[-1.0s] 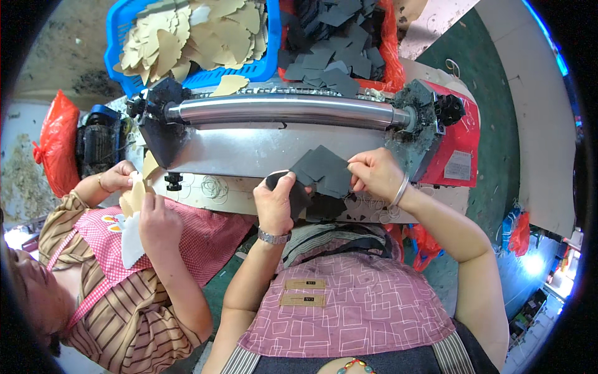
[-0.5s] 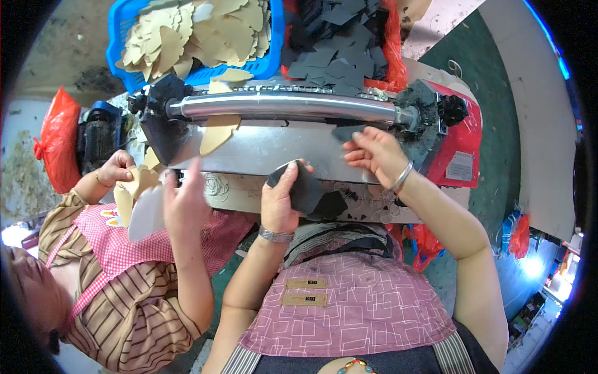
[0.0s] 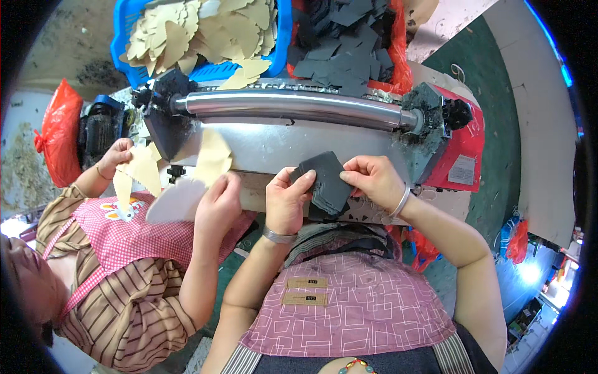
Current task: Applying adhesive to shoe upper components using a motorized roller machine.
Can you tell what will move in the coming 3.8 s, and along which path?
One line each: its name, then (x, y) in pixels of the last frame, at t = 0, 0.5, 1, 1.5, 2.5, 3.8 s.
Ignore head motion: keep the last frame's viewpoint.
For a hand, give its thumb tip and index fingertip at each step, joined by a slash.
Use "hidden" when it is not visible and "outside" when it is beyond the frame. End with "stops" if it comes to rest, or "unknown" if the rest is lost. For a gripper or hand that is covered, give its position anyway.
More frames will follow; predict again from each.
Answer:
left hand: (306, 171)/(305, 167) (308, 170)/(300, 183) (316, 175)/(318, 178) (311, 171)/(312, 174) (295, 164)/(296, 159) (265, 143)/(266, 135)
right hand: (344, 174)/(342, 174) (347, 169)/(345, 170) (364, 163)/(360, 168) (346, 175)/(347, 184) (364, 155)/(355, 159) outside

